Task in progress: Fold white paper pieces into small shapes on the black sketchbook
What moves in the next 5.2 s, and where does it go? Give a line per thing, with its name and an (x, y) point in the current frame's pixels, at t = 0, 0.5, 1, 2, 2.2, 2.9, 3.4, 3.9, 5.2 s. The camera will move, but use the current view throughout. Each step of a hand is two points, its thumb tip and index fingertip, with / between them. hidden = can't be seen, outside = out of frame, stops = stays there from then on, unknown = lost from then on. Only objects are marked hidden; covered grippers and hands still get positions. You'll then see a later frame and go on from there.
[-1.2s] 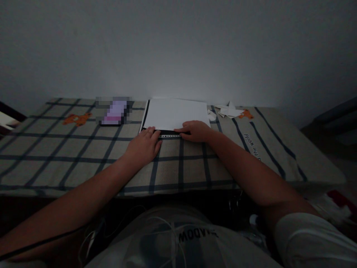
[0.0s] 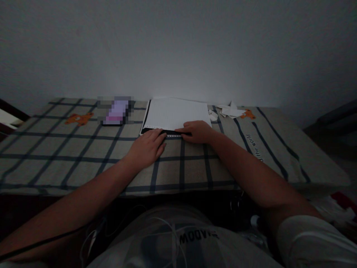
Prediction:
left hand: (165, 144)/(166, 135) (159, 143)/(158, 136) (159, 144)/(160, 139) (157, 142)/(156, 137) (158, 142)/(158, 135) (162, 146)/(168, 138) (165, 144)/(169, 136) stops

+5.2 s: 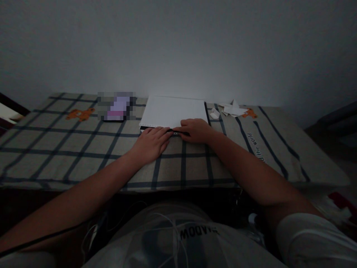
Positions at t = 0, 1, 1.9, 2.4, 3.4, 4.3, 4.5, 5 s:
left hand: (168, 142)/(173, 134) (172, 142)/(176, 134) (183, 145)/(184, 134) stops
right hand: (181, 135)/(173, 131) (191, 132)/(186, 132) (210, 133)/(205, 134) (214, 130)/(214, 133) (193, 129)/(191, 131) (216, 131)/(212, 132) (216, 128)/(211, 128) (190, 135)/(187, 132)

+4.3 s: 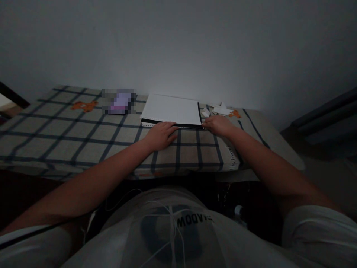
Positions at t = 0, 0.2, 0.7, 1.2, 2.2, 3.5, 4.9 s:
left hand: (177, 135)/(178, 128) (177, 136)/(178, 128) (177, 136)/(178, 128) (166, 136)/(165, 127) (158, 135)/(152, 123) (159, 133)/(160, 124) (158, 90)/(158, 95)
right hand: (206, 126)/(203, 128) (206, 124)/(202, 124) (184, 128)/(181, 126) (184, 127)/(181, 126) (184, 127)/(181, 126) (187, 128)/(182, 125) (173, 111)/(173, 117)

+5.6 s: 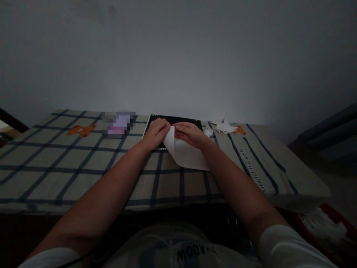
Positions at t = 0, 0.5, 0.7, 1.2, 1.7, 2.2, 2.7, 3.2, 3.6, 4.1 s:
left hand: (171, 127)/(169, 132) (173, 128)/(171, 130) (173, 129)/(171, 131) (173, 130)/(172, 132) (171, 130)/(171, 133) (170, 128)/(169, 130) (172, 128)/(171, 130) (176, 127)/(174, 129) (176, 129)/(176, 123) (175, 130)/(173, 131)
right hand: (175, 127)/(173, 126) (174, 129)/(176, 130) (175, 130)/(176, 130) (174, 130)/(175, 131) (172, 132)/(174, 131) (177, 126)/(178, 128) (209, 127)/(208, 128) (175, 128)/(174, 131) (176, 130)/(175, 130) (175, 132)/(177, 132)

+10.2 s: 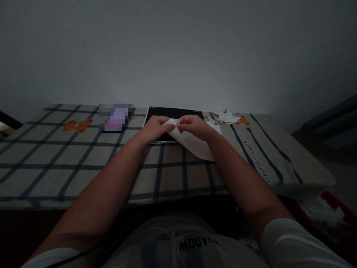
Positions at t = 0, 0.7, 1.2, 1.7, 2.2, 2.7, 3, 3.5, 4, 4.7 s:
left hand: (174, 127)/(174, 129) (174, 128)/(173, 130) (173, 126)/(172, 128) (174, 131)/(174, 132) (173, 130)/(172, 130) (175, 133)/(173, 134) (173, 132)/(173, 131) (175, 137)/(174, 138) stops
right hand: (176, 128)/(178, 128) (177, 130)/(178, 130) (177, 130)/(176, 129) (176, 131)/(177, 131) (177, 132)/(178, 132) (177, 134)/(176, 133) (176, 133)/(176, 132) (176, 136)/(176, 136) stops

